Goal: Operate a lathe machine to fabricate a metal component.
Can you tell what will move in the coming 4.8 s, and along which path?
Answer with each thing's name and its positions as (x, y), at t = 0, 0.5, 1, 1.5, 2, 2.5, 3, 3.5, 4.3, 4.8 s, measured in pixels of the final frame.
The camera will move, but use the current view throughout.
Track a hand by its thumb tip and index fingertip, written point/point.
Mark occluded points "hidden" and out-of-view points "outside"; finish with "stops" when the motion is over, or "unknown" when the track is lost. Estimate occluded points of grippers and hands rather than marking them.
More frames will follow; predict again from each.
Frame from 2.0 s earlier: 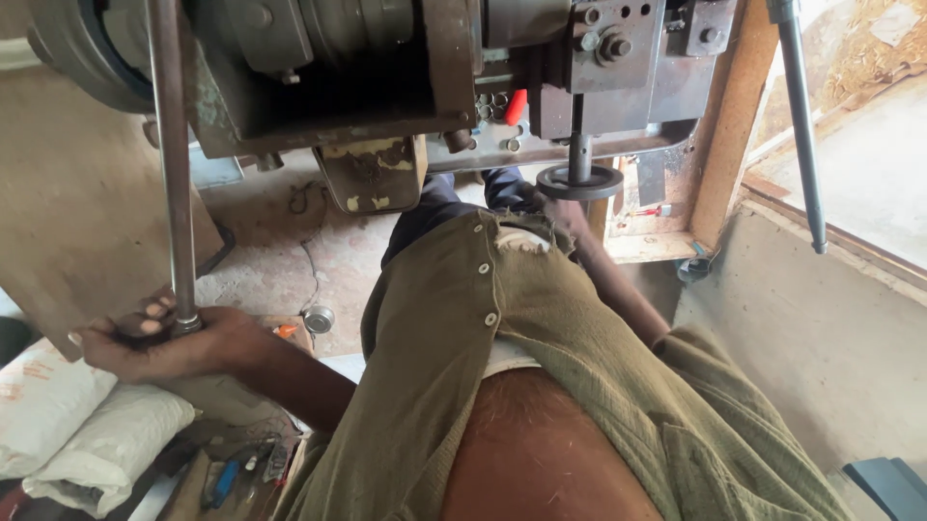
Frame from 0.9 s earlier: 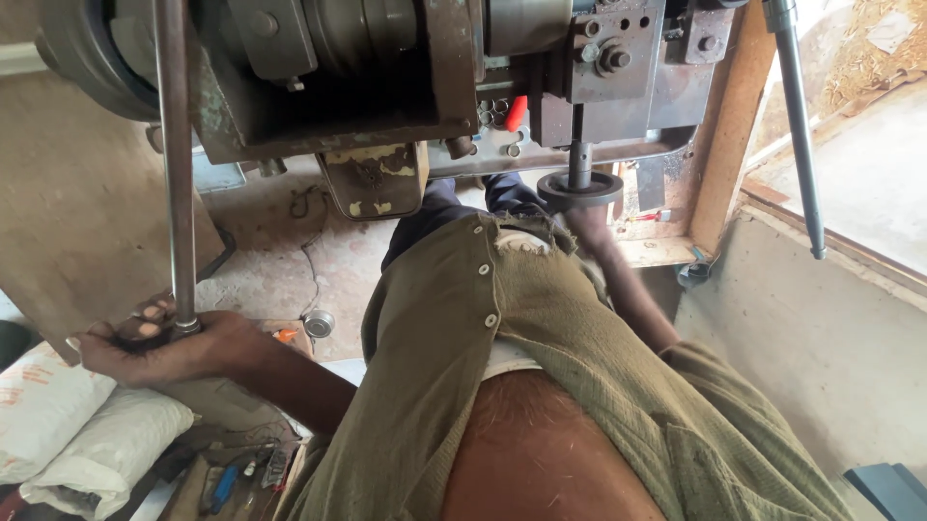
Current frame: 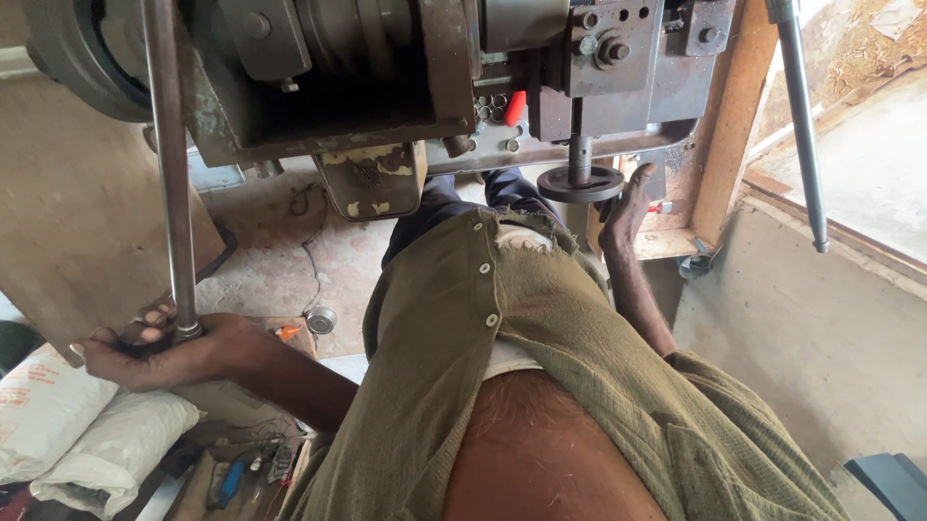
long steel lever: (175, 177) (174, 172) (197, 178) (179, 179) (179, 180) (178, 177) (176, 175) (198, 181) (178, 179) (178, 176)
left hand: (92, 360)/(104, 331) (95, 359)/(117, 330) (173, 313)/(123, 329) (127, 348)/(96, 330) (106, 362)/(103, 332) (104, 358)/(100, 331) (98, 353)/(111, 325) (187, 307)/(125, 349) (144, 326)/(98, 332) (109, 358)/(107, 327)
right hand: (655, 170)/(604, 187) (544, 192)/(541, 202) (566, 194)/(550, 188) (587, 205)/(580, 194) (643, 178)/(599, 182) (655, 171)/(603, 185) (561, 189)/(558, 192) (567, 186)/(559, 186) (609, 191)/(579, 193) (654, 170)/(605, 183)

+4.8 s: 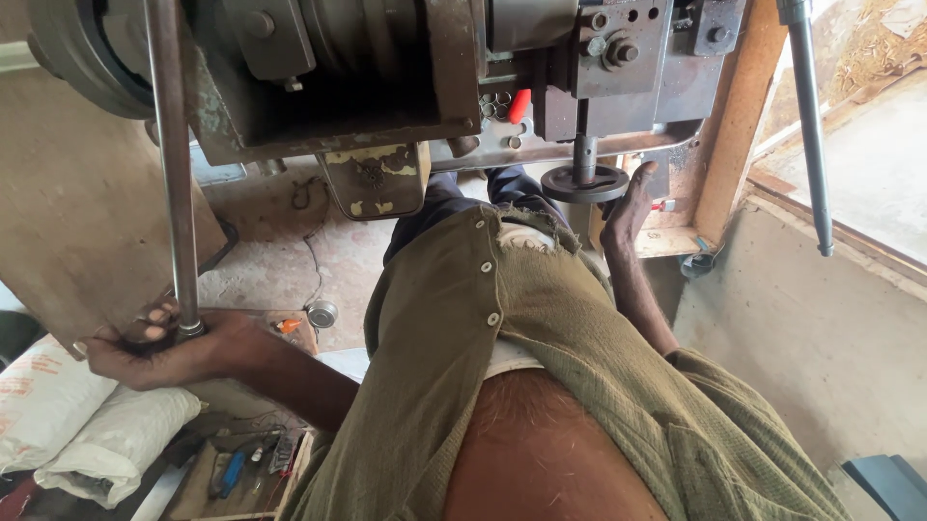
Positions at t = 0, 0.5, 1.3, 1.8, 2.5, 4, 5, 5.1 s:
left hand: (108, 356)/(106, 325) (142, 315)/(97, 325) (107, 351)/(94, 329) (127, 322)/(106, 322) (128, 337)/(107, 326) (108, 359)/(108, 326) stops
right hand: (656, 169)/(607, 181) (533, 194)/(540, 199) (582, 205)/(556, 192) (568, 208)/(559, 201) (653, 174)/(607, 189) (592, 198)/(586, 183) (658, 171)/(605, 185) (641, 175)/(599, 190)

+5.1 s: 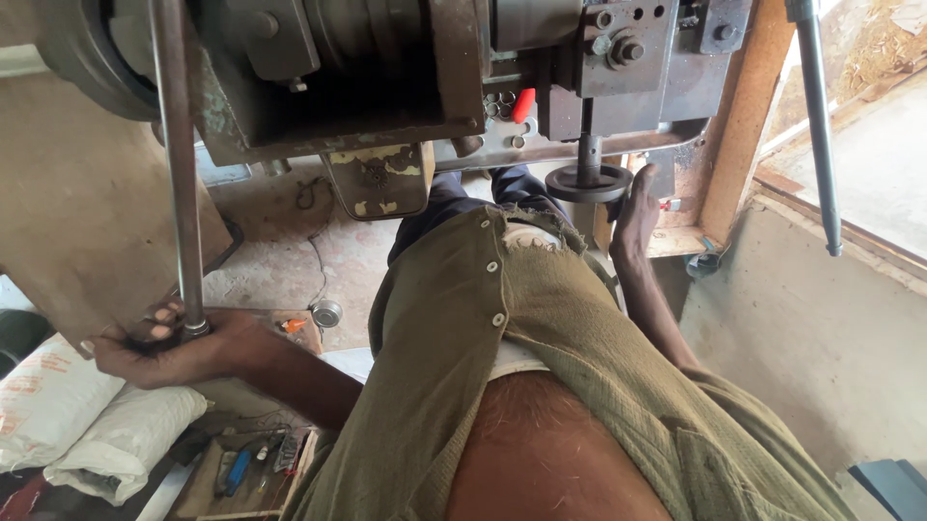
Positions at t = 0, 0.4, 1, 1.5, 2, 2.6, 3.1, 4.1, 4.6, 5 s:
left hand: (105, 354)/(116, 322) (129, 336)/(113, 328) (111, 344)/(104, 320) (109, 338)/(104, 318) (155, 306)/(98, 337) (153, 303)/(96, 339) (189, 300)/(130, 344) (132, 342)/(105, 322) (138, 321)/(112, 319) (138, 330)/(117, 325)
right hand: (645, 170)/(602, 184) (592, 189)/(583, 189) (586, 177)/(563, 173) (570, 199)/(567, 182) (665, 170)/(611, 179) (555, 186)/(550, 189) (570, 193)/(558, 189) (647, 174)/(608, 179) (665, 170)/(610, 181) (556, 193)/(554, 201)

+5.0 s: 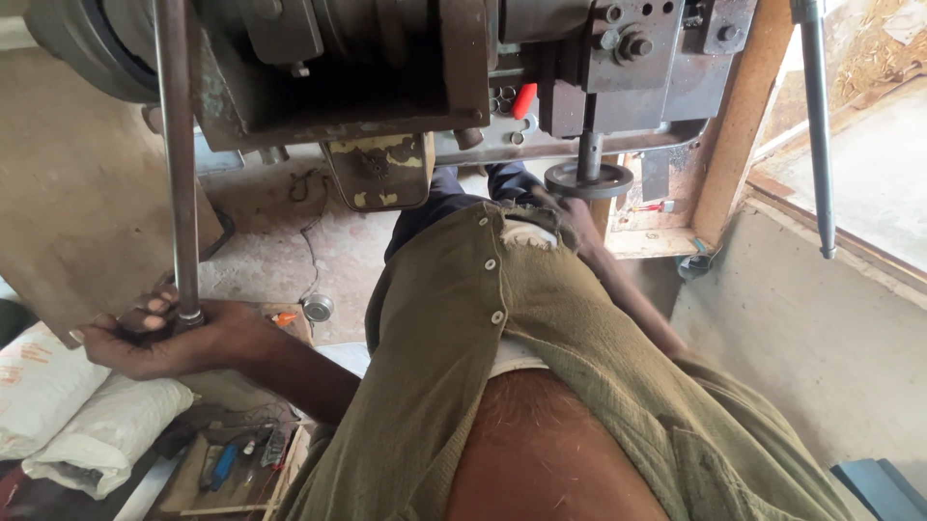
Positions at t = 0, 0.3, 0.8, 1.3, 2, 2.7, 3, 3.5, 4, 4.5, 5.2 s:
left hand: (128, 317)/(106, 312) (113, 317)/(100, 313) (142, 293)/(78, 320) (145, 290)/(82, 316) (106, 340)/(106, 307) (96, 335)/(110, 305) (161, 291)/(113, 310) (138, 295)/(92, 319) (98, 349)/(105, 311) (140, 309)/(89, 318) (122, 324)/(104, 318)
right hand: (557, 185)/(553, 193) (607, 195)/(594, 186) (560, 185)/(562, 166) (562, 195)/(564, 181) (666, 160)/(613, 166) (603, 177)/(591, 179) (557, 187)/(550, 180) (592, 200)/(583, 189) (648, 178)/(609, 188) (664, 164)/(611, 174) (598, 206)/(583, 201)

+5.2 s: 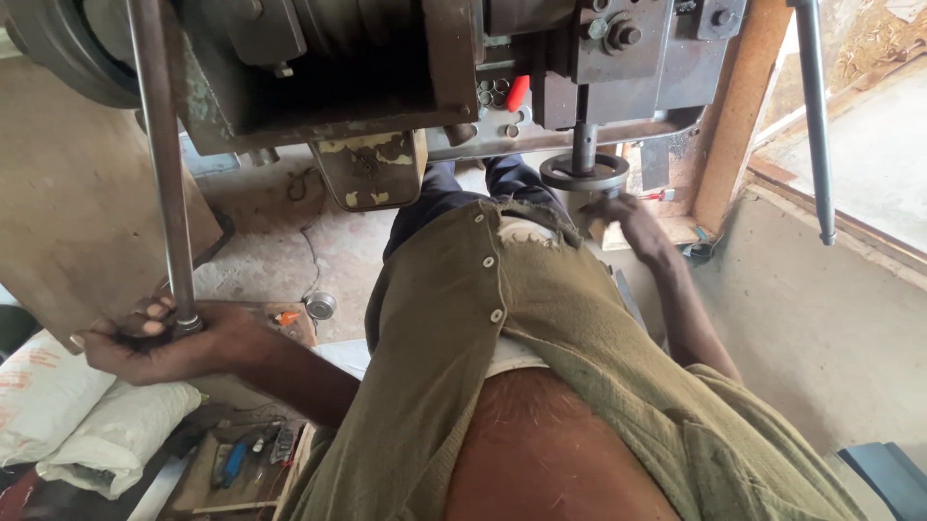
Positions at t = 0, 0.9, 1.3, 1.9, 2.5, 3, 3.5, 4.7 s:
left hand: (121, 334)/(103, 328) (107, 340)/(98, 328) (132, 318)/(96, 323) (127, 326)/(98, 327) (109, 353)/(120, 323) (90, 353)/(96, 323) (102, 359)/(101, 326) (92, 355)/(116, 328)
right hand: (594, 203)/(579, 199) (575, 180)/(564, 176) (655, 164)/(606, 172) (618, 171)/(589, 182) (558, 197)/(551, 191) (590, 186)/(570, 187) (635, 174)/(598, 187) (594, 203)/(579, 201)

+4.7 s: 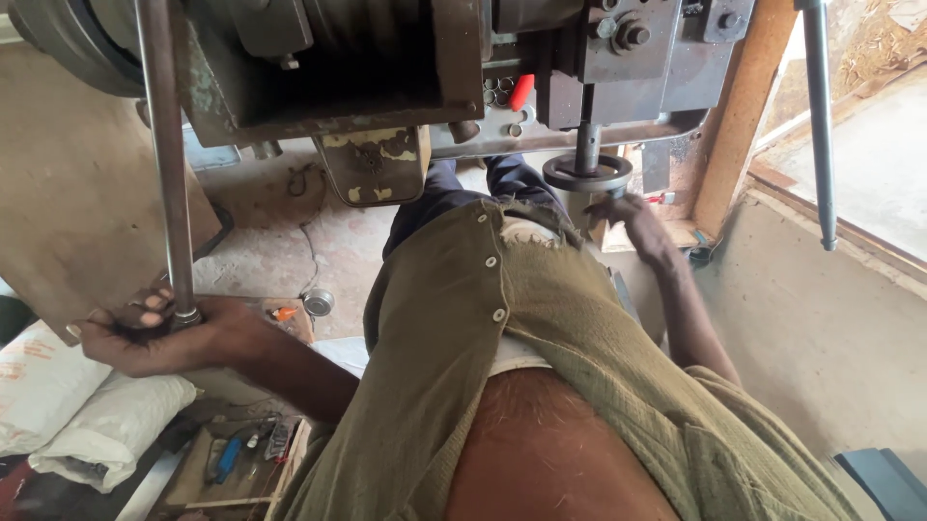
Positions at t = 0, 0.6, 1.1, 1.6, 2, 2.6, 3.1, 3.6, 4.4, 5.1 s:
long steel lever: (171, 165) (172, 160) (173, 159) (174, 160) (175, 162) (194, 164) (180, 163) stops
left hand: (92, 344)/(116, 317) (120, 320)/(90, 306) (123, 316)/(88, 315) (121, 334)/(95, 310) (121, 328)/(103, 307) (188, 288)/(122, 337) (125, 319)/(106, 311) (149, 290)/(90, 330) (105, 337)/(114, 314) (151, 299)/(103, 313)
right hand: (598, 202)/(584, 199) (572, 194)/(558, 184) (606, 176)/(585, 189) (665, 158)/(613, 169) (547, 182)/(555, 177) (571, 177)/(559, 172) (603, 185)/(595, 176) (661, 166)/(616, 165) (555, 180)/(555, 185) (564, 184)/(556, 172)

